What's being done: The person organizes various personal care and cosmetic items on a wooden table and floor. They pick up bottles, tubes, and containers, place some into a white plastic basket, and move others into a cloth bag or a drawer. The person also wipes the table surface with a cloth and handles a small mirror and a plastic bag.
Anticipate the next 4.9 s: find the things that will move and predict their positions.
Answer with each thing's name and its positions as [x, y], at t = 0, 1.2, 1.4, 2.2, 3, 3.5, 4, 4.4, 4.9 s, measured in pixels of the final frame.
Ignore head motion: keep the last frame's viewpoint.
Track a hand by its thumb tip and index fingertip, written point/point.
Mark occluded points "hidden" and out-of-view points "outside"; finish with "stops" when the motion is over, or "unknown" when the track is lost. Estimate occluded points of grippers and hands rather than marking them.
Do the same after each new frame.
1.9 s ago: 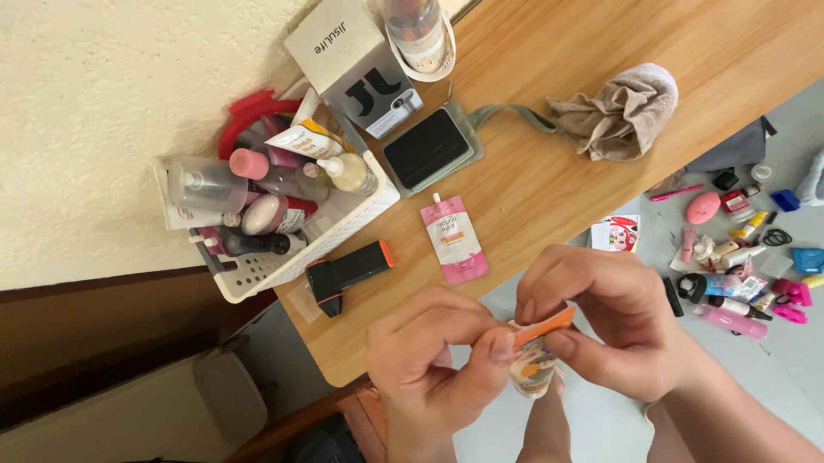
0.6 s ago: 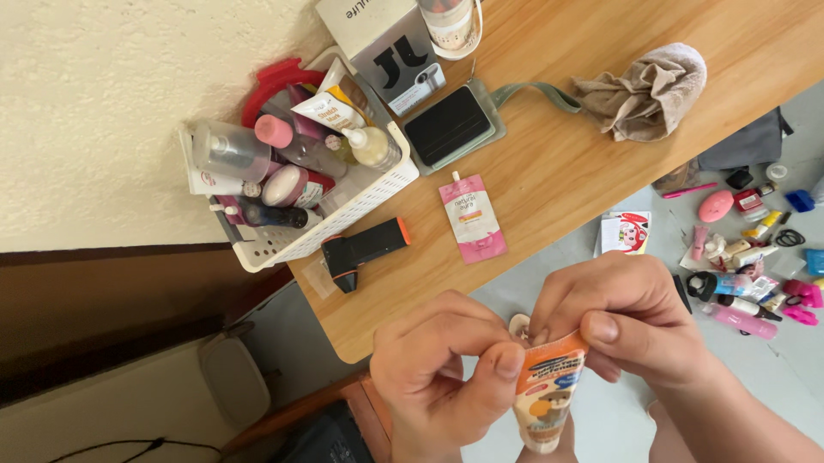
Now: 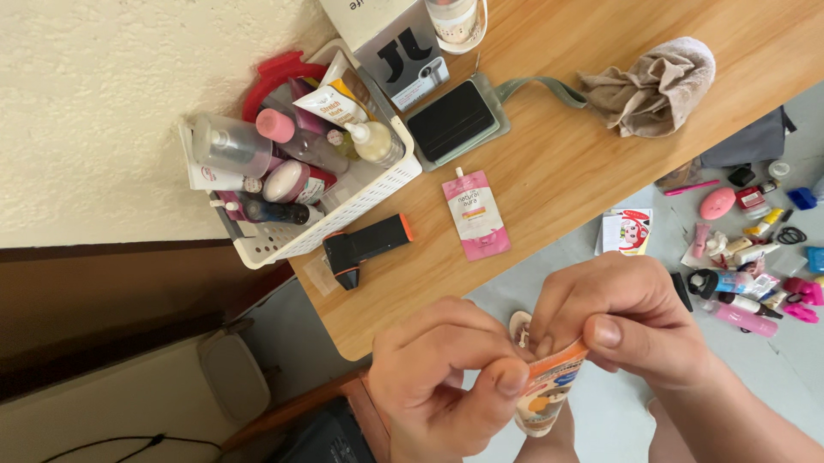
orange and white cream tube: [546, 390] [413, 272] [416, 269] [242, 268] [281, 215] hidden hidden hidden hidden
white spray bottle: [753, 252] [753, 252] [753, 252] [753, 252] [753, 252] [753, 252] [753, 252] [753, 252] [738, 279]
left hand: [527, 366]/[508, 359] [426, 269]/[408, 265] [369, 266]/[379, 252] [225, 292]/[213, 283] [392, 228]/[391, 226] [811, 227]/[813, 197] [757, 278]/[755, 267] [696, 282]/[697, 269] [684, 288]/[692, 272]
right hand: [601, 329]/[558, 357] [441, 316]/[440, 298] [456, 290]/[448, 276] [475, 268]/[463, 240] [535, 250]/[534, 233] outside outside [713, 300]/[724, 293] [672, 311]/[680, 289]

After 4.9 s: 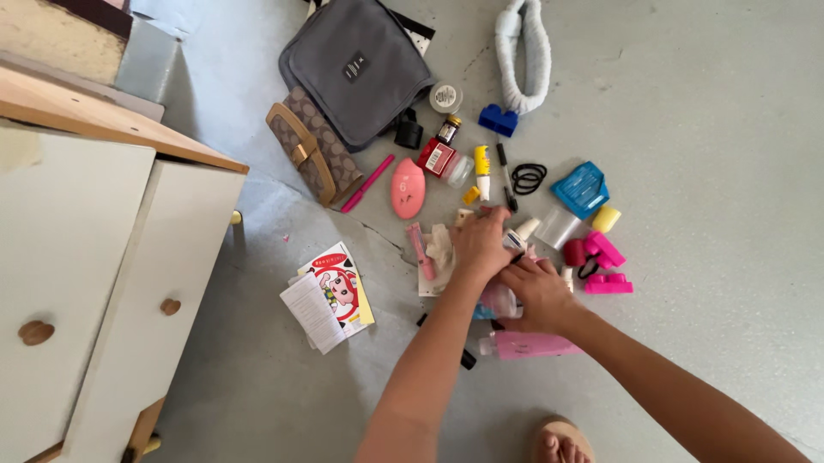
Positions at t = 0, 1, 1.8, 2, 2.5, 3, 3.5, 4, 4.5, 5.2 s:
blue cotton swab tub: [497, 302] outside outside outside outside outside [722, 322] [698, 285] [646, 271] [459, 264]
white spray bottle: [519, 237] outside outside outside outside outside [728, 262] [691, 236] [633, 224] [427, 229]
pink toy block: [603, 250] [602, 272] [608, 251] [598, 274] [718, 299] [785, 346] stops
pink toy block: [609, 284] [626, 303] [601, 265] [617, 275] [658, 302] [703, 331] stops
small clear packet with barcode: [558, 291] [558, 291] [558, 291] [558, 291] [558, 291] [556, 271] [579, 260] [588, 262] [562, 256] [431, 267]
white paper card: [434, 278] [434, 278] [434, 278] [434, 278] [434, 278] [434, 278] [434, 278] [434, 278] [479, 272] [497, 286]
left hand: [513, 252]/[504, 219] [610, 310]/[630, 296] [611, 236]/[607, 226] [604, 254]/[605, 240] [739, 310]/[728, 293] [523, 255]/[516, 245] [552, 243]/[546, 232] [428, 300]/[395, 281] [445, 297]/[413, 287] [468, 305]/[443, 291]
right hand: [506, 322]/[493, 275] [808, 317]/[774, 245] outside/[793, 286] [816, 340]/[784, 283] outside [789, 297]/[750, 245] [670, 273]/[602, 209] [677, 248]/[610, 190] [651, 242]/[594, 188] [522, 219]/[479, 178]

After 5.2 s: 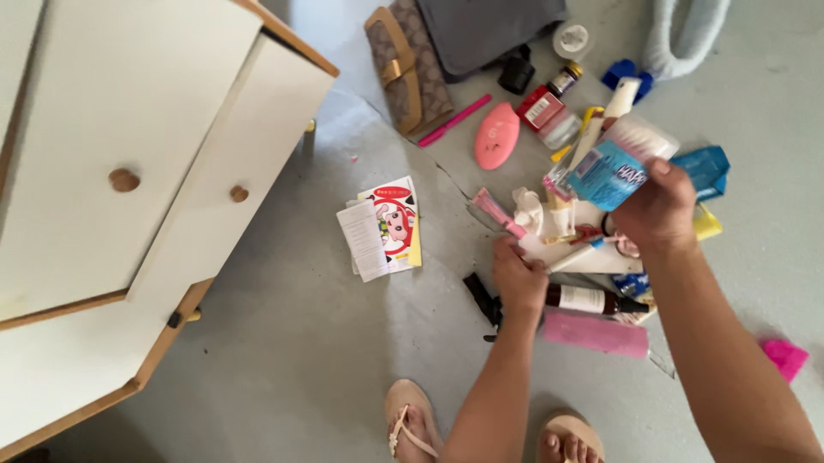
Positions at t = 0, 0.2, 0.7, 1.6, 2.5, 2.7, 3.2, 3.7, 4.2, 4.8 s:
blue cotton swab tub: [621, 163] [571, 173] [677, 178] [672, 168] [666, 205] [698, 194] outside outside [816, 191] [799, 198]
white spray bottle: [612, 112] [557, 125] [675, 116] [644, 127] [639, 121] [652, 101] [754, 123] [761, 118] [747, 114] [730, 122]
small clear packet with barcode: [561, 180] [520, 193] [615, 194] [589, 207] hidden hidden [711, 194] [721, 183] [703, 175] [682, 180]
white paper card: [573, 253] [563, 254] [571, 245] [366, 235] stops
slim pink tube: [498, 215] [498, 215] [498, 215] [498, 215] [642, 153] [678, 138] [801, 147] [807, 135] [792, 132] [775, 139]
small beige tube: [560, 216] [560, 216] [560, 216] [560, 216] hidden hidden [590, 185] [556, 233] [535, 148] [553, 156]
white pen with blue cap: [574, 255] [574, 255] [574, 255] [574, 255] [574, 255] [574, 255] [574, 255] [592, 221] [550, 130] [555, 136]
left hand: [538, 263]/[517, 242] [529, 262]/[512, 250] [532, 247]/[526, 240] [447, 250]/[442, 230] [642, 172]/[638, 146] [631, 164]/[644, 147] [571, 193]/[589, 171] [557, 242]/[561, 227] [558, 162]/[557, 153] [587, 162]/[579, 152]
right hand: [656, 169]/[612, 124] [606, 170]/[568, 134] [731, 189]/[675, 130] [718, 175]/[663, 134] [736, 201]/[647, 148] [772, 194]/[661, 114] outside/[800, 129] outside/[803, 133] outside/[794, 132] outside/[776, 171]

